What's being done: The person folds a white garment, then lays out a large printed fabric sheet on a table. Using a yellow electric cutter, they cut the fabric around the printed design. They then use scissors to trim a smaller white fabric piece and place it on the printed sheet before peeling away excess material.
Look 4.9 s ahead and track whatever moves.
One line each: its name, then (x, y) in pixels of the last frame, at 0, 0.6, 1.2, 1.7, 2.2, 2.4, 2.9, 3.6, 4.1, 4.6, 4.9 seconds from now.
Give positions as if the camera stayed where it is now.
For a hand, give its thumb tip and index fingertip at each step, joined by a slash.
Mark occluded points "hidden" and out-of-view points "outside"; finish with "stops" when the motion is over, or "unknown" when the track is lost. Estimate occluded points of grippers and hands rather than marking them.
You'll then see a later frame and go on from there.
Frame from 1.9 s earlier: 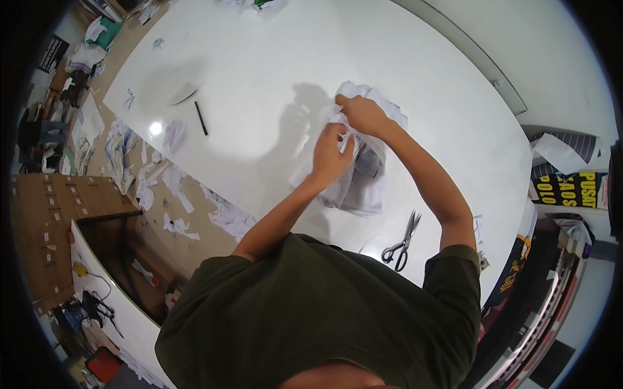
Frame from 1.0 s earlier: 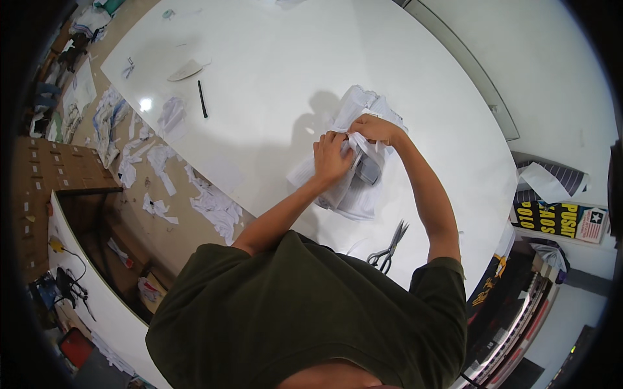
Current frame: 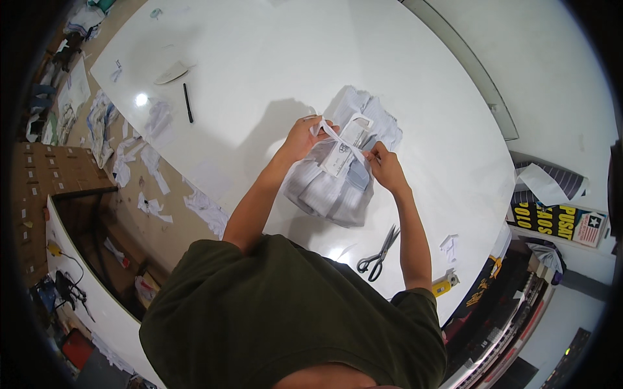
white fabric tie strip: (341, 142) (345, 150) (332, 148) (373, 138) (359, 143) (358, 139) (372, 142) (367, 145) (360, 135) (363, 140) (362, 144)
left hand: (320, 115)/(325, 118) (323, 109)/(318, 117) (312, 103)/(306, 109) (409, 133)/(399, 134) (352, 152)/(354, 145) (350, 145)/(353, 140) (356, 151)/(355, 145) (356, 147)/(353, 140) (350, 146)/(348, 140) (355, 146)/(353, 144) (356, 146)/(354, 143)
right hand: (367, 154)/(374, 157) (383, 162)/(389, 176) (370, 155)/(362, 163) (349, 135)/(348, 149) (369, 132)/(358, 151) (367, 131)/(364, 150) (397, 141)/(383, 151) (379, 152)/(376, 164) (363, 147)/(362, 136) (369, 137)/(370, 138) (362, 148)/(364, 143)

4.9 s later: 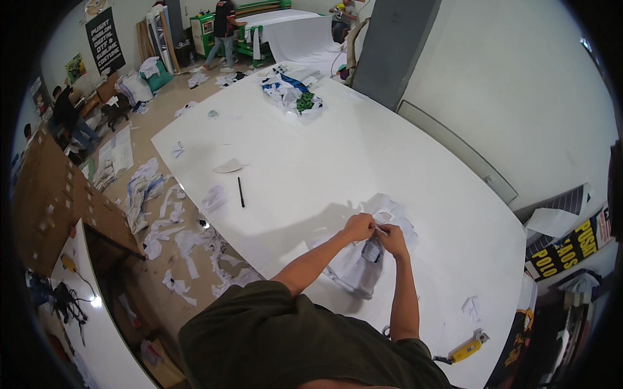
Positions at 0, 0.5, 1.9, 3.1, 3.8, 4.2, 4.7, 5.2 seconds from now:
bundle of white fabric pieces: (366, 247) (366, 247) (362, 247) (213, 321) (94, 377) stops
white fabric tie strip: (377, 228) (374, 231) (367, 238) (200, 332) hidden hidden hidden hidden
left hand: (372, 229)/(371, 228) (370, 231)/(369, 231) (367, 223)/(361, 236) (186, 346)/(187, 334) outside (131, 379)/(131, 379) (163, 293)/(165, 290) (228, 215)/(223, 201)
right hand: (377, 230)/(379, 227) (377, 232)/(376, 237) (387, 247)/(379, 247) (206, 324)/(205, 325) (133, 388)/(136, 380) (189, 338)/(196, 337) (241, 307)/(245, 305) (251, 223)/(257, 218)

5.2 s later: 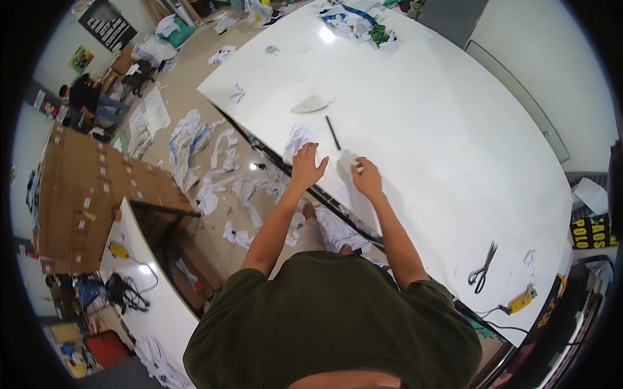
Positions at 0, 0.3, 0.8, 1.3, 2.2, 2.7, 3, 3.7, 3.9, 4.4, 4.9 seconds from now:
blue and green printed fabric sheet: (358, 26) (358, 26) (358, 26) (358, 16) (433, 109) (443, 148) (446, 163) (449, 114) (487, 87) (451, 117) (445, 124)
left hand: (326, 159)/(317, 144) (324, 122)/(315, 107) (275, 96)/(267, 85) (350, 63)/(338, 42) (472, 86)/(471, 79) (415, 161)/(415, 160) (421, 120)/(415, 125) outside outside (350, 99)/(361, 86) (338, 161)/(328, 146)
right hand: (353, 167)/(357, 161) (323, 141)/(329, 136) (385, 56)/(386, 48) (412, 18)/(413, 22) (527, 140)/(536, 150) (473, 229)/(475, 221) (487, 230)/(488, 226) (547, 149)/(550, 145) (572, 166)/(575, 158) (496, 216)/(505, 205) (487, 270)/(492, 271)

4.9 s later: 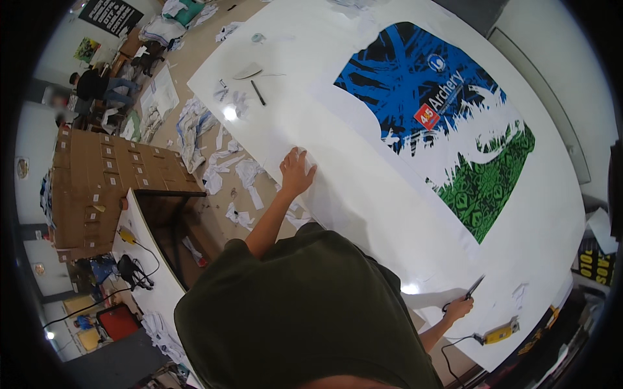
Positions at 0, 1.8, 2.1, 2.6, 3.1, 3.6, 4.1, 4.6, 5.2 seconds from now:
blue and green printed fabric sheet: (448, 126) (448, 126) (448, 126) (453, 142) (440, 133) stops
black-handled scissors: (465, 297) (241, 91) (252, 93) stops
yellow electric cutter: (500, 334) (500, 334) (501, 328) (494, 332) (460, 295) (459, 277) (477, 262) (495, 238) (514, 206)
left hand: (313, 167)/(304, 152) (271, 84)/(260, 77) (401, 172)/(406, 150) (442, 251)/(455, 234) (426, 201)/(431, 164) (419, 208)/(428, 169) unknown
right hand: (464, 297)/(469, 298) (472, 297)/(475, 297) (496, 326)/(491, 336) (497, 331)/(490, 329) (443, 305)/(457, 308) (441, 284)/(451, 289) (461, 267)/(469, 274) (481, 245)/(488, 252) (503, 213)/(511, 219)

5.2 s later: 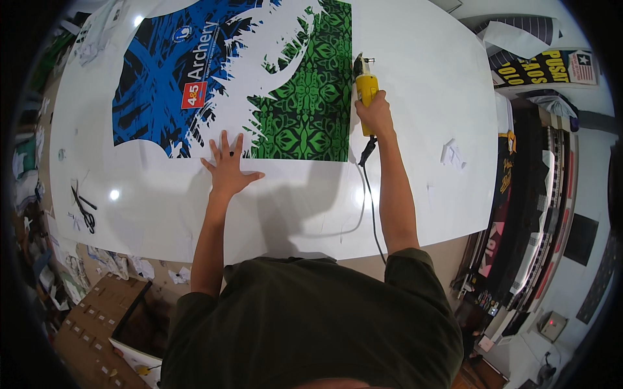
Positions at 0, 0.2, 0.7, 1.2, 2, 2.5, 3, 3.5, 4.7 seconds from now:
blue and green printed fabric sheet: (238, 83) (238, 83) (238, 83) (238, 83) (195, 148) stops
yellow electric cutter: (366, 88) (366, 71) (365, 33) (363, 7) (351, 200) (334, 205) (321, 194) (292, 159) (230, 67)
left hand: (261, 178)/(241, 136) (261, 179)/(240, 137) (260, 182)/(240, 138) (260, 186)/(239, 143) (258, 210)/(231, 175) (259, 214)/(232, 178) stops
right hand: (360, 103)/(376, 100) (361, 87)/(376, 84) (359, 48)/(375, 46) (357, 20)/(374, 18) (359, 215)/(370, 195) (345, 213)/(356, 194) (335, 199)/(346, 183) (312, 165)/(325, 150) (253, 79)/(268, 63)

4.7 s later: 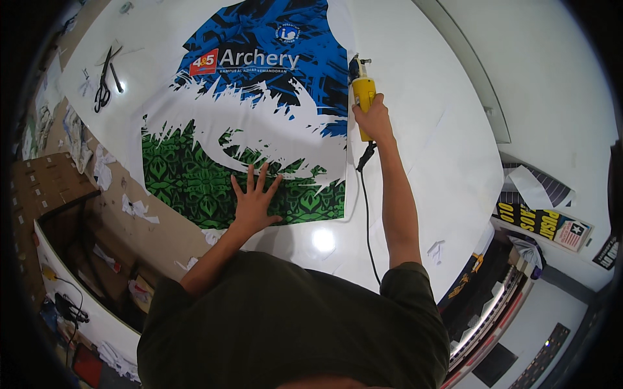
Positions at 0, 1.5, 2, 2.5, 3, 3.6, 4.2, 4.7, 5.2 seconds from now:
blue and green printed fabric sheet: (253, 112) (295, 179) (319, 137) (284, 138) (279, 147) stops
yellow electric cutter: (363, 90) (441, 215) (424, 237) (365, 238) (339, 222) (342, 209) (347, 191) (361, 177) (379, 165)
left hand: (278, 221)/(281, 176) (352, 213)/(373, 196) (363, 122)/(357, 90) (252, 202)/(271, 154) (264, 208)/(278, 159) (266, 209)/(280, 160) (270, 211)/(282, 163) (272, 213)/(283, 166) unknown
right hand: (355, 106)/(373, 103) (433, 219)/(436, 221) (417, 242)/(420, 242) (356, 254)/(372, 247) (331, 240)/(347, 235) (330, 226)/(346, 225) (331, 201)/(347, 207) (345, 181)/(361, 190) (364, 167)/(381, 178)

